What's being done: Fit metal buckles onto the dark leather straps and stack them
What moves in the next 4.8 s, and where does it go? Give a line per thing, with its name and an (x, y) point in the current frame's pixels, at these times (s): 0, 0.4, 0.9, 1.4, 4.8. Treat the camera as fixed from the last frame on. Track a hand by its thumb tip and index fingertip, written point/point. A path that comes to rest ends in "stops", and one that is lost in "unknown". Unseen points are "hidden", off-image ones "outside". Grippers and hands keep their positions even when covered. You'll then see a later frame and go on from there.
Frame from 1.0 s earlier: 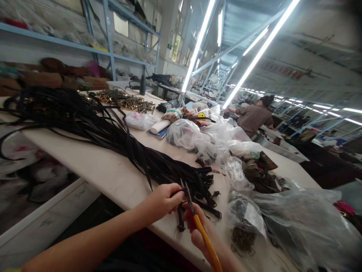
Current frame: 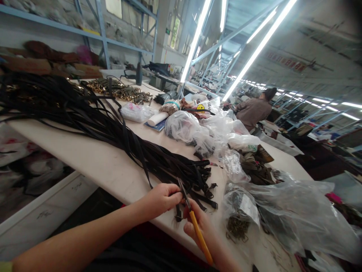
yellow and red scissors: (191, 214) (223, 181) (228, 161) stops
dark leather strap: (181, 198) (170, 177) (166, 178) outside hidden
left hand: (182, 195)/(183, 202) (175, 179)/(175, 182) (178, 168)/(181, 167) outside/(122, 222) (199, 201)/(195, 202)
right hand: (183, 222)/(180, 202) (217, 171)/(219, 168) (172, 191)/(171, 173) outside (232, 239)/(221, 252)

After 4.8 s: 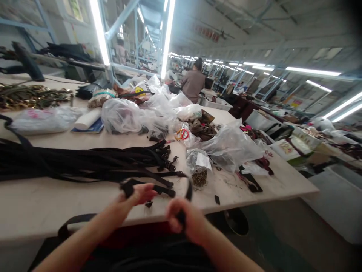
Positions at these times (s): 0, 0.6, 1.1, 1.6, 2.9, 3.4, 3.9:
dark leather strap: (161, 180) (150, 199) (151, 199) (151, 200) (145, 214) (143, 212) (156, 201)
brass clasp buckle: hidden hidden (204, 173) (177, 179) (156, 203) (157, 225) (178, 231)
left hand: (139, 186)/(143, 188) (156, 183)/(156, 185) unknown
right hand: (181, 197)/(174, 214) (206, 181)/(205, 180) (204, 173)/(204, 176) (180, 176)/(174, 181) (160, 196)/(158, 195) (162, 192)/(159, 200) (161, 187)/(153, 186)

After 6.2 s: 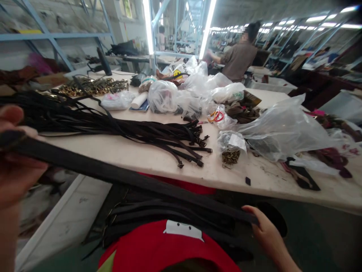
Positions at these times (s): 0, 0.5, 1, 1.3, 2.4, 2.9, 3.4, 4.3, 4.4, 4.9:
dark leather strap: hidden hidden (181, 131) (185, 137) hidden (187, 160) (188, 154) (187, 162) (188, 163) (190, 154)

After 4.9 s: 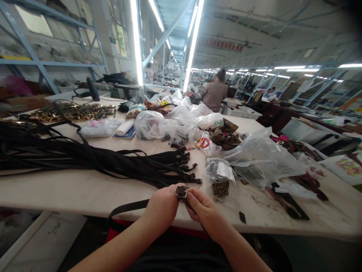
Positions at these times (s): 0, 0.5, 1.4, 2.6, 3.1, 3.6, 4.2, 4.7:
dark leather strap: (180, 196) (176, 195) hidden (151, 193) (147, 256) outside outside hidden
left hand: (178, 194)/(185, 191) (180, 197)/(185, 191) (184, 211)/(178, 216) unknown
right hand: (186, 192)/(186, 204) (189, 191)/(181, 182) (211, 242)/(201, 254) (214, 210)/(207, 203) unknown

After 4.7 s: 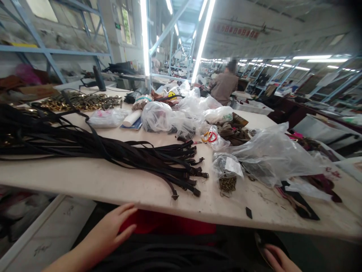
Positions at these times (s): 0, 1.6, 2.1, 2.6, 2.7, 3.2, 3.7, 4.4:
dark leather strap: hidden (153, 121) (228, 187) (265, 219) (207, 204) (192, 192) (188, 199) (186, 213)
brass clasp buckle: hidden hidden hidden hidden hidden hidden (218, 180) (199, 213)
right hand: (258, 241)/(257, 243) (267, 77)/(294, 53) unknown

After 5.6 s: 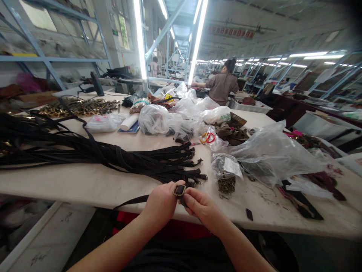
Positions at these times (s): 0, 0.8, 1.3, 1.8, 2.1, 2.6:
dark leather strap: (179, 196) (181, 198) (187, 197) (189, 208) (182, 198) (181, 200)
brass clasp buckle: hidden (211, 242) (211, 226) hidden hidden hidden
left hand: (175, 193)/(183, 186) (166, 192)/(177, 179) (181, 200)/(178, 196) (187, 204)/(183, 206) (183, 200)/(179, 202) (184, 203)/(182, 205)
right hand: (184, 194)/(184, 206) (185, 192)/(186, 203) (192, 196)/(187, 195) (199, 204)/(190, 202) (190, 197)/(185, 194) (188, 199)/(182, 196)

